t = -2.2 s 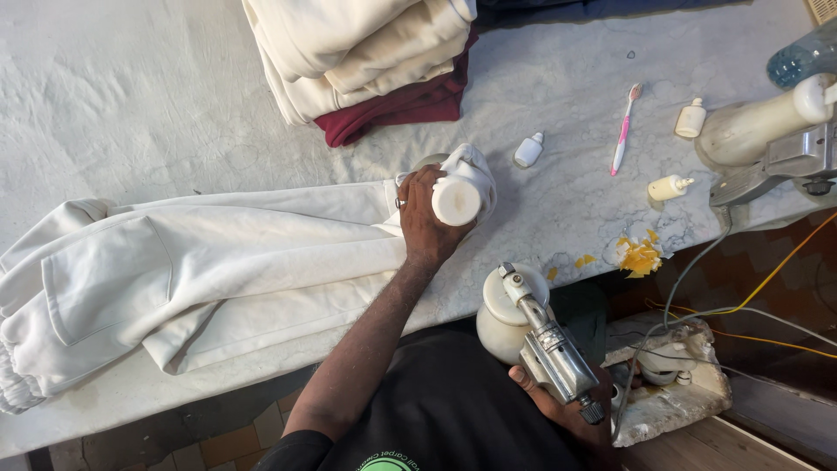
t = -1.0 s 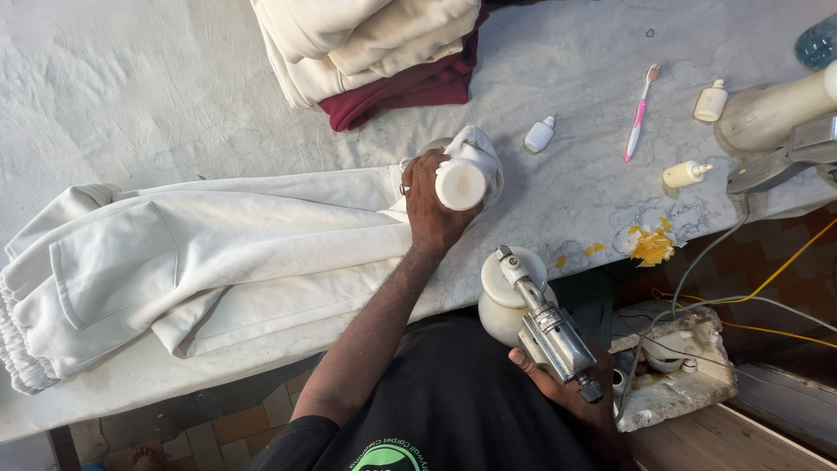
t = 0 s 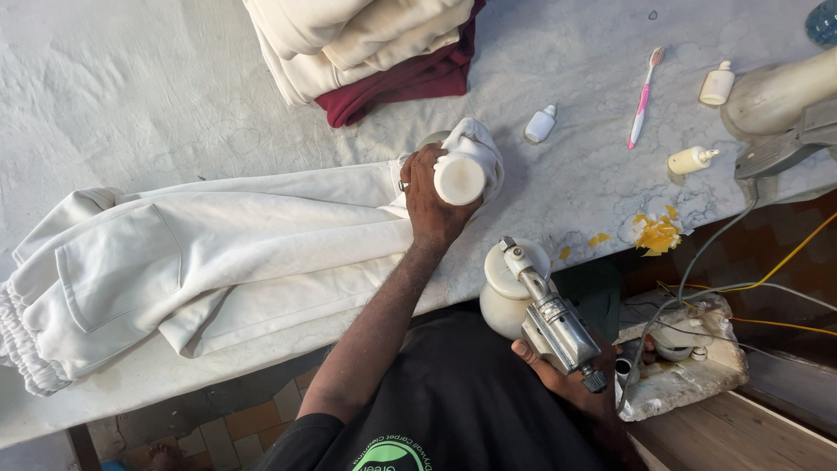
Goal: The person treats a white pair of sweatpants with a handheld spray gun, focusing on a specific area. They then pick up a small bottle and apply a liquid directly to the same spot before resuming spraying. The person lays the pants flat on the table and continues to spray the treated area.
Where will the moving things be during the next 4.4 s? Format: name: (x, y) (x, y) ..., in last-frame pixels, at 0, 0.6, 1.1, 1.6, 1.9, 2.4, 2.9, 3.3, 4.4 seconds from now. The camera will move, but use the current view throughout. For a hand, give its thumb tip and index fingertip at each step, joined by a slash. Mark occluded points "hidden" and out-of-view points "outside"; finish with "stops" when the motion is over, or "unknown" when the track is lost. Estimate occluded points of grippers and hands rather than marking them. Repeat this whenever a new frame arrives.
metal spray gun with white tank: (541, 307) (539, 309) (540, 309) (542, 311) (542, 309) (554, 298) (545, 275) (555, 280) (542, 307)
left hand: (484, 191)/(446, 151) (482, 186)/(443, 148) (480, 186)/(441, 146) (479, 185)/(440, 147) (475, 182)/(439, 146) (475, 172)/(426, 127) (473, 166)/(444, 116) (472, 169)/(443, 122) (471, 193)/(447, 139)
right hand: (514, 347)/(537, 330) (515, 349)/(538, 332) (515, 352)/(539, 330) (514, 351)/(537, 329) (515, 349)/(539, 328) (528, 343)/(540, 324) (528, 319)/(540, 300) (526, 326)/(545, 314) (518, 349)/(542, 328)

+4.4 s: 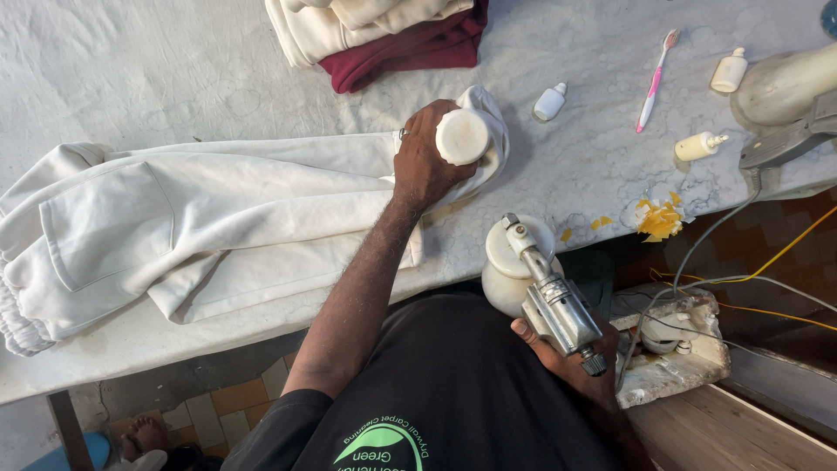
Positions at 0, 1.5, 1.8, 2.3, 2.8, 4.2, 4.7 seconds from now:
left hand: (476, 168)/(455, 110) (479, 165)/(454, 106) (479, 165)/(450, 105) (478, 166)/(451, 105) (478, 158)/(432, 82) (486, 172)/(457, 112) (484, 169)/(453, 112)

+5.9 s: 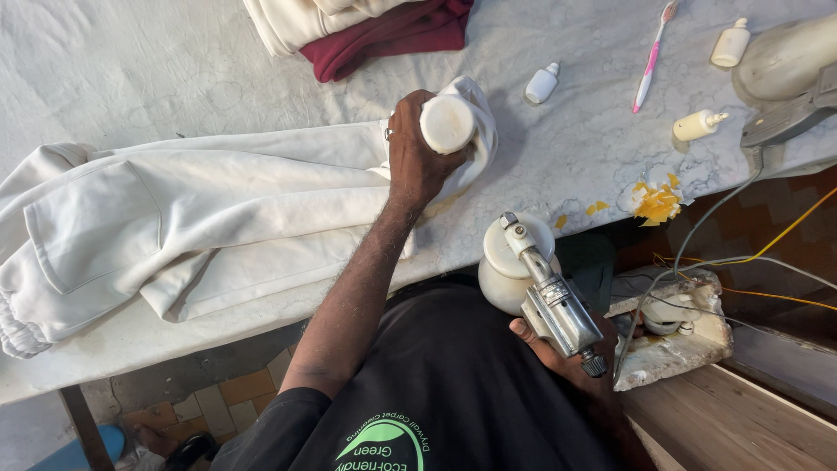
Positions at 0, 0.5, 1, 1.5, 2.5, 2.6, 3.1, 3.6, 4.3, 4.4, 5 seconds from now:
metal spray gun with white tank: (544, 287) (546, 284) (547, 279) (543, 279) (538, 271) (540, 264) (537, 253) (538, 249) (532, 244) stops
left hand: (471, 155)/(434, 96) (471, 154)/(433, 96) (471, 154)/(432, 98) (469, 155)/(431, 98) (461, 147)/(424, 88) (462, 143)/(422, 83) (463, 148)/(424, 81) (461, 152)/(424, 85) (459, 157)/(423, 96) stops
right hand: (510, 326)/(537, 307) (514, 323)/(541, 302) (516, 319)/(541, 302) (510, 319)/(537, 300) (508, 311)/(530, 294) (510, 305)/(532, 290) (507, 298)/(524, 281) (511, 297)/(512, 287) (503, 288)/(522, 277) (501, 288)/(522, 275) (501, 294)/(504, 278)

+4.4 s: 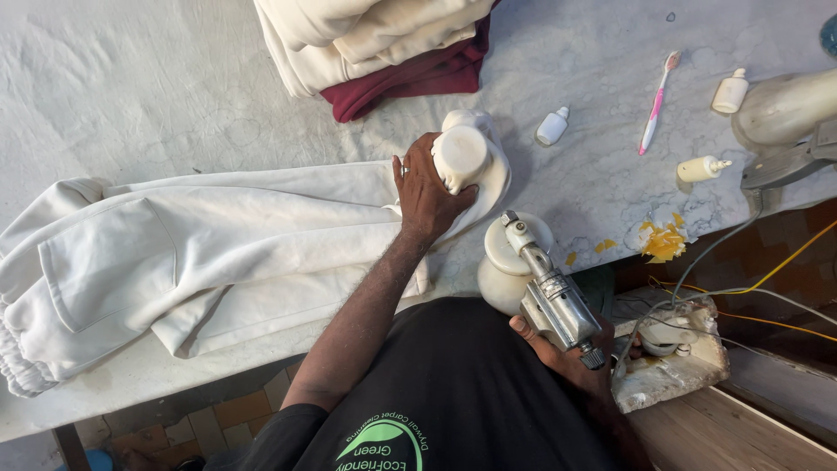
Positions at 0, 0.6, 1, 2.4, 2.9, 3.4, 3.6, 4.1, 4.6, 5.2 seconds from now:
metal spray gun with white tank: (543, 283) (548, 279) (543, 281) (537, 293) (535, 298) (544, 287) stops
left hand: (473, 194)/(440, 136) (474, 196)/(437, 136) (473, 195)/(436, 136) (470, 199)/(427, 140) (486, 194)/(433, 120) (452, 190)/(423, 126) (470, 206)/(420, 113) (486, 178)/(450, 125) (483, 178)/(446, 130) (493, 174)/(440, 141)
right hand: (516, 326)/(537, 314) (517, 333)/(520, 318) (514, 321)/(536, 307) (520, 340)/(525, 330) (511, 337)/(535, 313) (519, 334)/(544, 319) (516, 332)/(540, 312) (518, 336)/(532, 320) (514, 326)/(537, 310) (512, 327)/(536, 306)

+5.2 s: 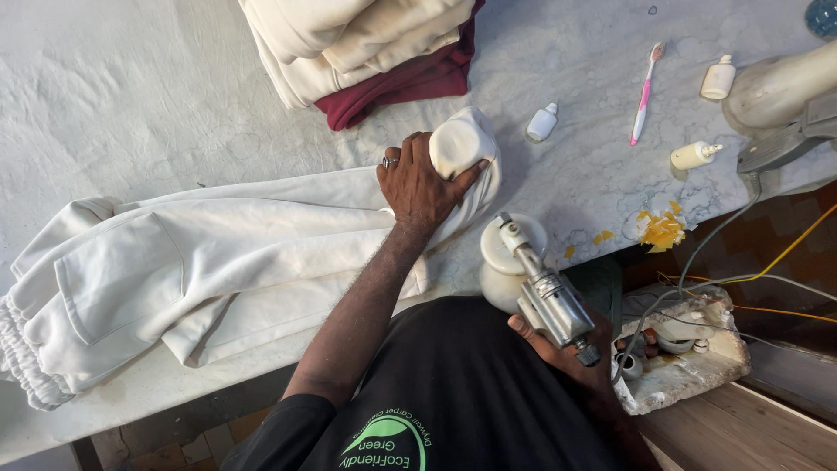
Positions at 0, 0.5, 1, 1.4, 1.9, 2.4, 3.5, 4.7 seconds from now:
left hand: (486, 171)/(432, 143) (488, 190)/(420, 117) (480, 169)/(438, 117) (484, 173)/(445, 129) (480, 172)/(439, 131) (482, 178)/(432, 126) (487, 178)/(441, 121) (477, 194)/(442, 148)
right hand: (512, 321)/(536, 298) (520, 324)/(539, 308) (515, 319)/(538, 300) (513, 319)/(536, 294) (513, 318)/(536, 296) (512, 319)/(535, 301) (517, 317)/(538, 299) (521, 336)/(543, 318)

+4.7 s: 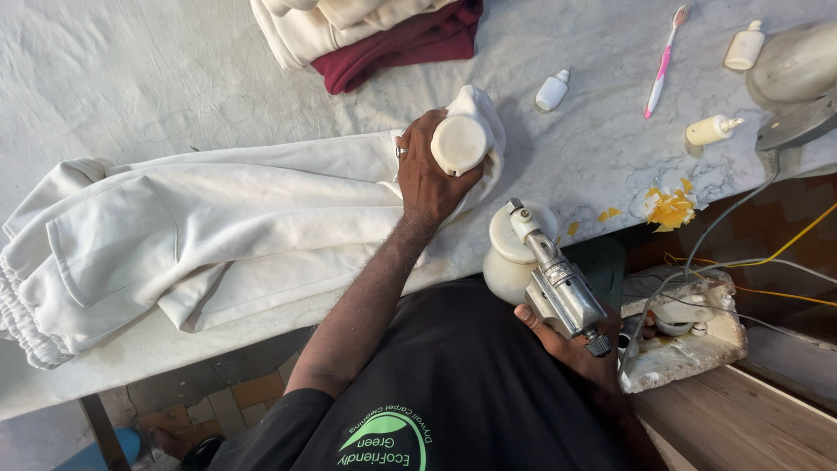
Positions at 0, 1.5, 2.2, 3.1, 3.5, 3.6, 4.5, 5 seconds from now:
metal spray gun with white tank: (547, 271) (545, 284) (548, 280) (543, 273) (546, 271) (540, 274) (538, 290) (542, 289)
left hand: (479, 166)/(444, 115) (484, 175)/(443, 123) (482, 169)/(441, 123) (483, 152)/(433, 66) (480, 153)/(450, 102) (479, 158)/(451, 107) (481, 177)/(455, 119) (480, 178)/(456, 121)
right hand: (518, 312)/(541, 295) (516, 327)/(541, 306) (518, 323)/(541, 304) (516, 316)/(542, 287) (517, 313)/(540, 297) (515, 317)/(539, 292) (511, 333)/(537, 304) (515, 335)/(540, 313)

